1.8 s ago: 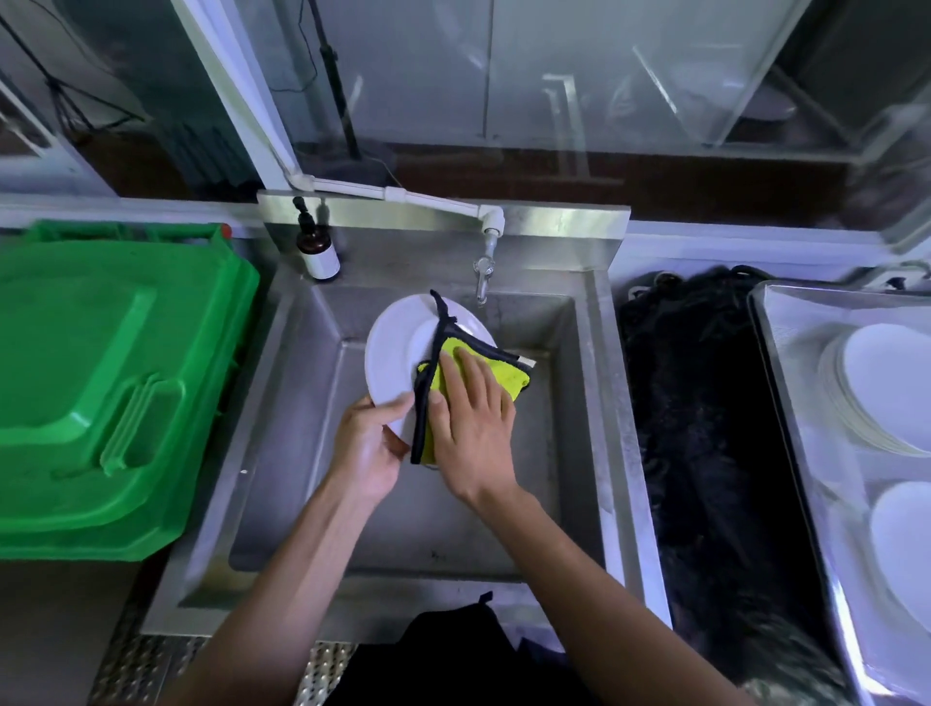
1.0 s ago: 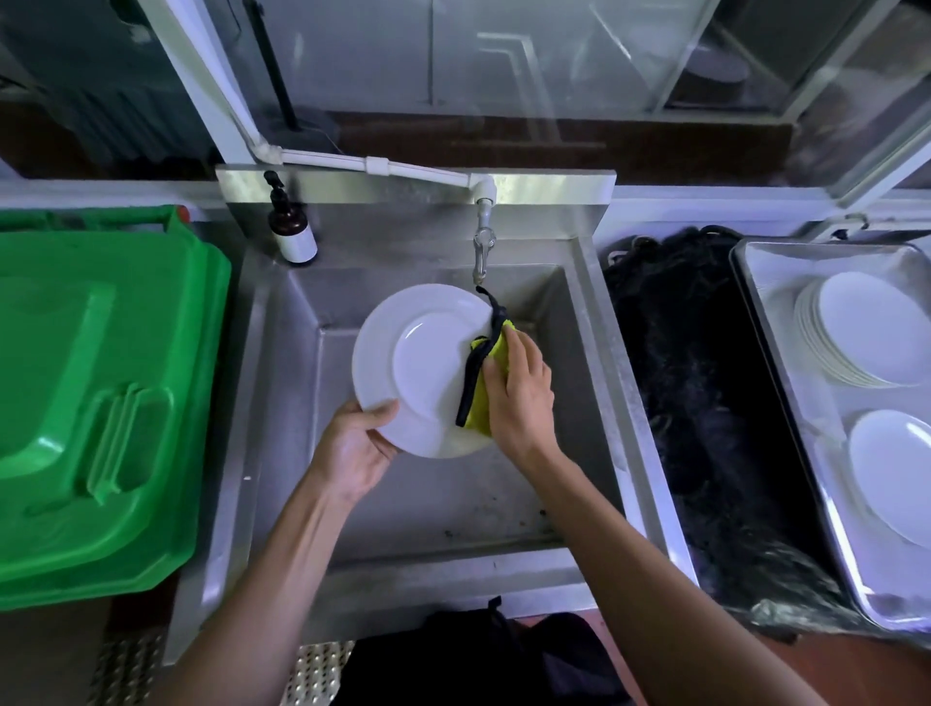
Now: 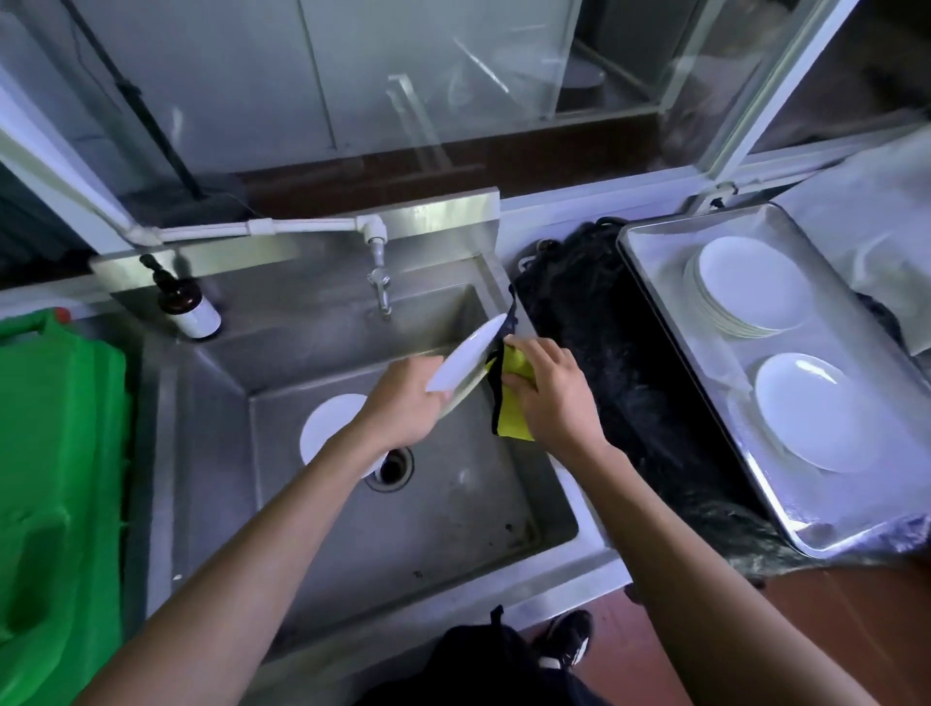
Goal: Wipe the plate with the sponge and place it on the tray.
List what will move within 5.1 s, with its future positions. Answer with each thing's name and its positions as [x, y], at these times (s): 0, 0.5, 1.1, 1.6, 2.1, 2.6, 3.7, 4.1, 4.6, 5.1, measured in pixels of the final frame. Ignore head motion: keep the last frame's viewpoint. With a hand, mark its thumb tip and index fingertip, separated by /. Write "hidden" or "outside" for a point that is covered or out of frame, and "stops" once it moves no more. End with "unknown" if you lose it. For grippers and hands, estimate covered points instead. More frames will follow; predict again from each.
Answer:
yellow cleaning cloth with black trim: [512, 387] [756, 388] outside outside outside [930, 485] [577, 404] [404, 445] [364, 440] [358, 430]
white round plate: [468, 361] [649, 328] [819, 388] [823, 411] [829, 413] [829, 413] [829, 413] hidden hidden hidden
left hand: [443, 391]/[430, 397] [622, 357]/[681, 338] [770, 410]/[827, 413] [806, 438]/[852, 432] [769, 448]/[827, 439] [772, 460]/[829, 436] [491, 436]/[496, 423] [333, 496]/[338, 473] [307, 483]/[306, 469] [313, 469]/[311, 468]
right hand: [511, 377]/[511, 339] [759, 379]/[769, 342] outside outside outside [930, 472]/outside [577, 396]/[575, 359] [401, 438]/[391, 405] [361, 431]/[347, 408] [355, 424]/[342, 406]

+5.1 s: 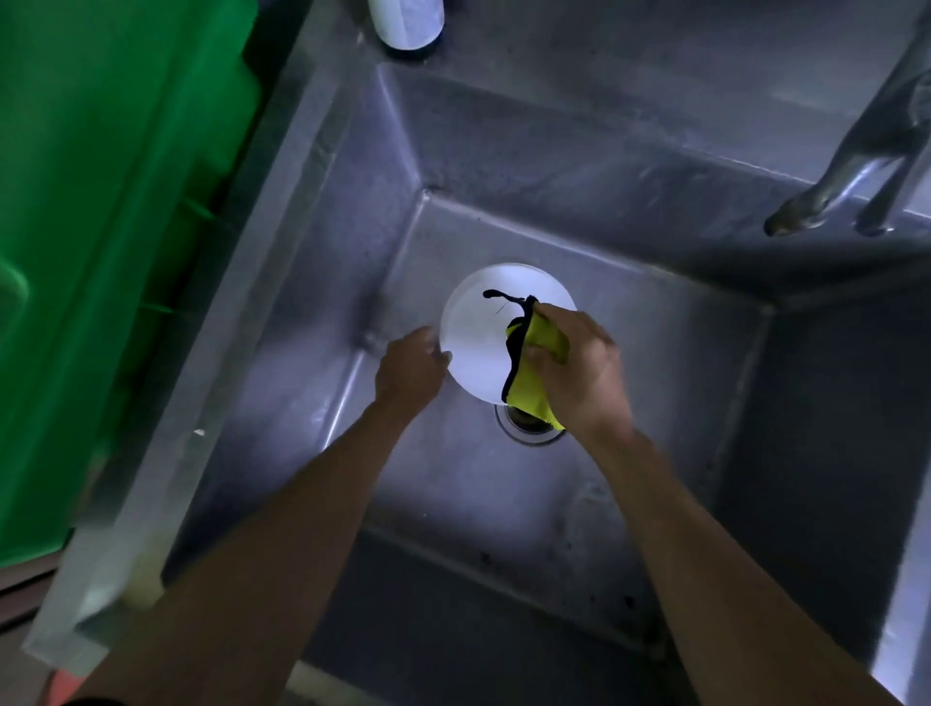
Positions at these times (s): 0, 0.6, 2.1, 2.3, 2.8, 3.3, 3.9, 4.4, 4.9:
yellow cleaning cloth with black trim: [534, 364] [545, 374] [572, 466] [587, 484] [583, 525] [611, 637] [377, 700] [616, 490] [523, 619]
white round plate: [508, 333] [508, 335] [482, 396] [490, 420] [546, 510] [527, 571] outside [470, 642] [455, 548]
left hand: [443, 354]/[441, 349] [461, 358]/[444, 356] [443, 419]/[448, 375] [448, 448]/[460, 395] [434, 615]/[487, 481] outside/[443, 566] outside outside/[325, 669] outside/[343, 550]
right hand: [534, 352]/[534, 310] [545, 365]/[546, 322] [574, 452]/[582, 398] [587, 472]/[592, 409] [585, 515]/[592, 414] outside/[541, 532] outside/[233, 533] [561, 525]/[598, 288] [441, 652]/[477, 490]

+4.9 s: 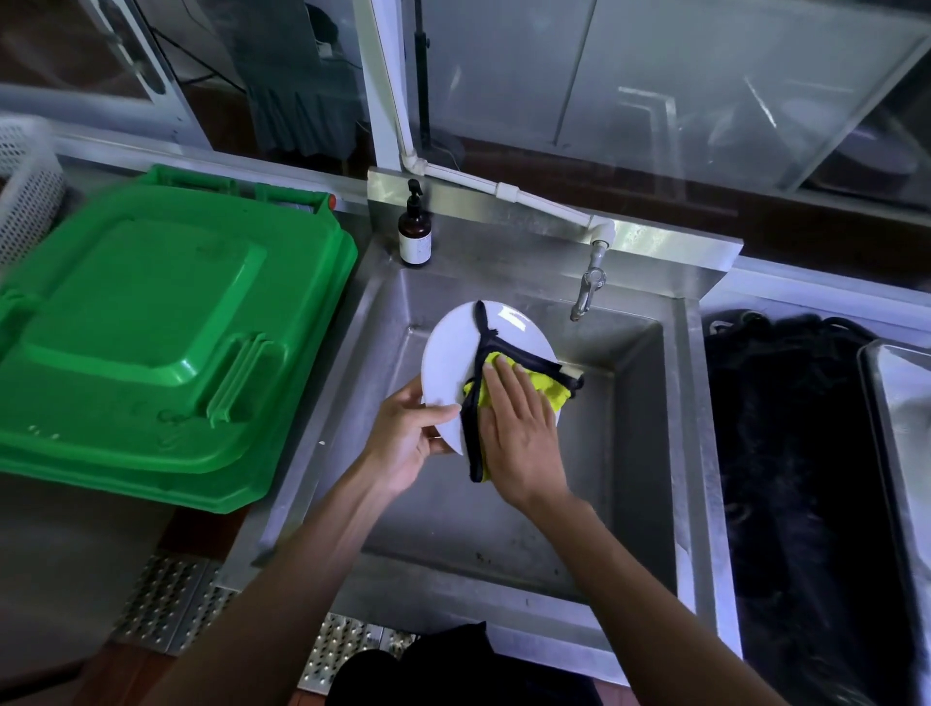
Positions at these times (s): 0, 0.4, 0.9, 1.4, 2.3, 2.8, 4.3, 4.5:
yellow cleaning cloth with black trim: [509, 396] [480, 395] [508, 385] [505, 379] [511, 367] [515, 402] [540, 423] [545, 428]
white round plate: [489, 381] [472, 367] [463, 386] [492, 409] [498, 414] [491, 395] [483, 396] [488, 406]
left hand: [459, 412]/[464, 377] [444, 418]/[447, 377] [425, 432]/[435, 396] [445, 434]/[459, 397] [457, 452]/[469, 408] [467, 437]/[469, 395] [420, 407]/[445, 382] [427, 406]/[462, 379]
right hand: [490, 409]/[492, 366] [463, 414]/[462, 371] [504, 396]/[504, 356] [493, 394]/[478, 355] [500, 368]/[501, 327] [497, 406]/[512, 372] [545, 400]/[563, 397] [550, 408]/[566, 401]

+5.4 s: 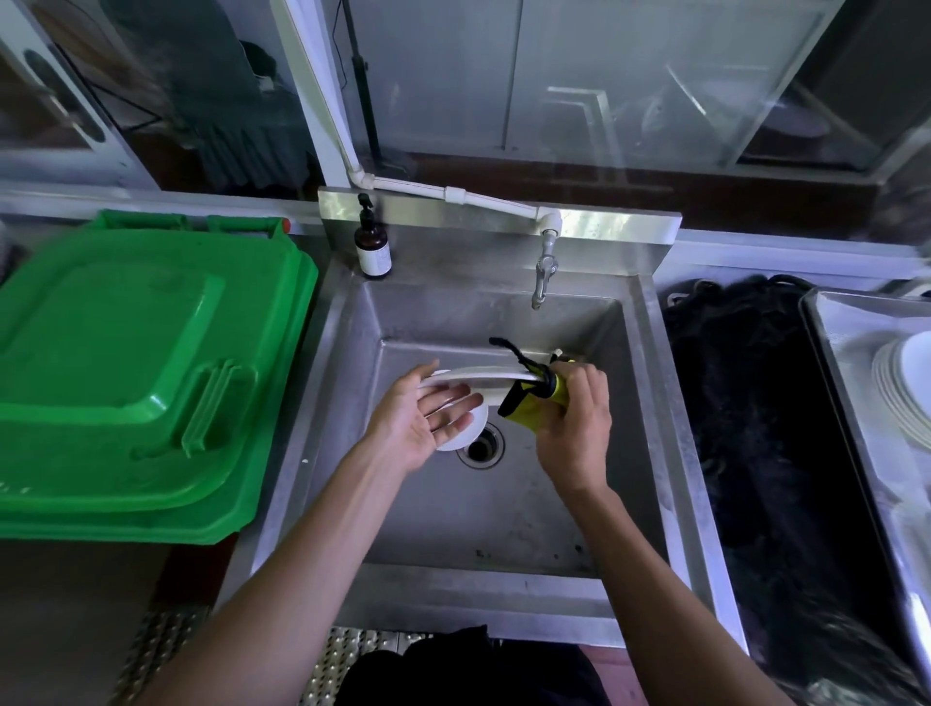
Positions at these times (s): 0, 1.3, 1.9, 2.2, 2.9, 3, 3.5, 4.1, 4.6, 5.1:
yellow cleaning cloth with black trim: [532, 396] [477, 386] [488, 393] [502, 377] [476, 374] [468, 381] [484, 371] [506, 387] [478, 401] [499, 404]
white round plate: [480, 378] [438, 368] [440, 366] [456, 384] [488, 439] [488, 445] [485, 431] [472, 398] [453, 380] [450, 380]
left hand: [444, 365]/[461, 386] [422, 383]/[423, 361] [424, 392]/[424, 364] [431, 417]/[439, 385] [458, 445]/[470, 420] [456, 449]/[469, 427] [462, 446]/[472, 422] [450, 426]/[455, 406] [438, 407]/[445, 380] [429, 420]/[438, 386]
right hand: [553, 406]/[548, 369] [456, 390]/[463, 362] [496, 386]/[506, 356] [517, 363]/[522, 335] [468, 374]/[451, 351] [459, 390]/[443, 364] [490, 355]/[474, 339] [515, 379]/[525, 347] [463, 406]/[472, 373] [509, 396]/[527, 368]

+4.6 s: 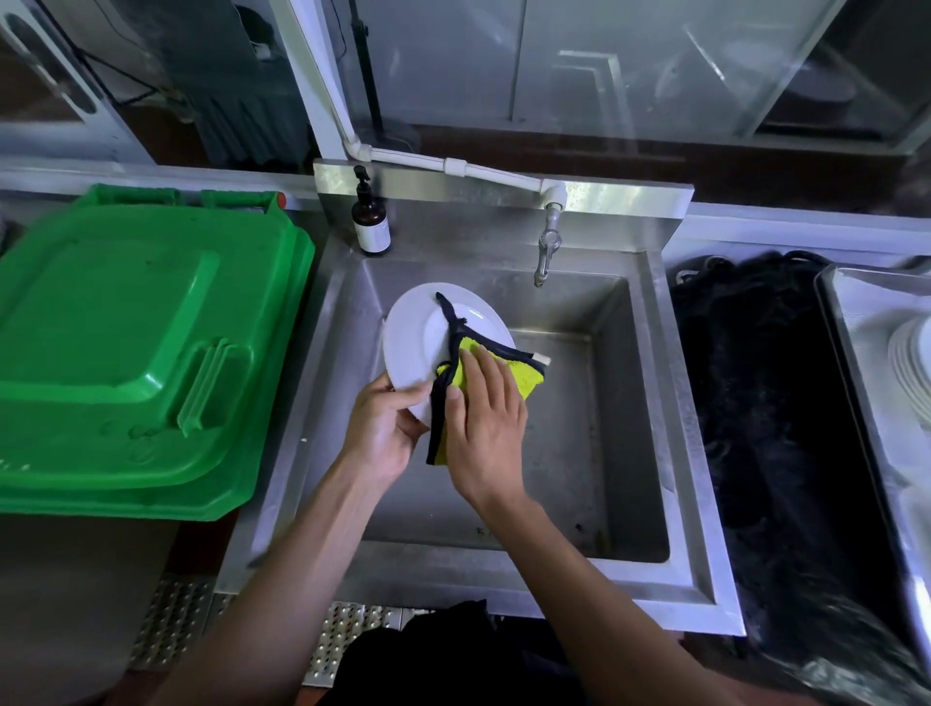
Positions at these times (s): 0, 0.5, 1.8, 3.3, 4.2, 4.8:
yellow cleaning cloth with black trim: [474, 381] [497, 385] [539, 391] outside outside outside
white round plate: [449, 360] [446, 360] [512, 375] outside outside outside
left hand: [434, 388]/[441, 360] [425, 400]/[433, 366] [493, 406]/[500, 396] outside outside outside
right hand: [459, 387]/[469, 353] [507, 376]/[526, 348] [545, 391]/[546, 353] outside outside outside

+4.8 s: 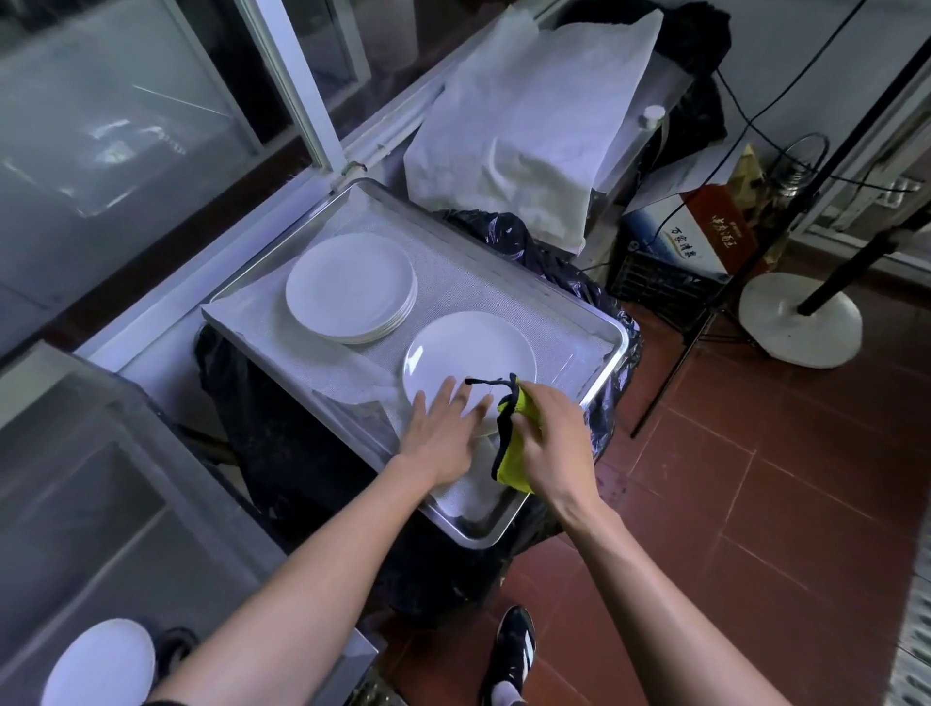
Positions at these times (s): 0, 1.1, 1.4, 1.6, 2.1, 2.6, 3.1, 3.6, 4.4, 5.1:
yellow cleaning cloth with black trim: [514, 434] [191, 539] [71, 645] [19, 704] outside [86, 679] [103, 679] outside outside outside
white round plate: [99, 670] [99, 670] [99, 670] [99, 670] [99, 670] [102, 685] [99, 684] outside outside outside
left hand: [462, 436]/[485, 390] [164, 590]/[173, 556] outside outside outside outside outside outside outside outside
right hand: [518, 421]/[514, 386] [184, 528]/[160, 498] [57, 635]/[29, 610] [3, 695]/outside [33, 705]/[15, 694] [75, 670]/[63, 657] [95, 669]/[81, 655] [54, 704]/[47, 677] outside outside

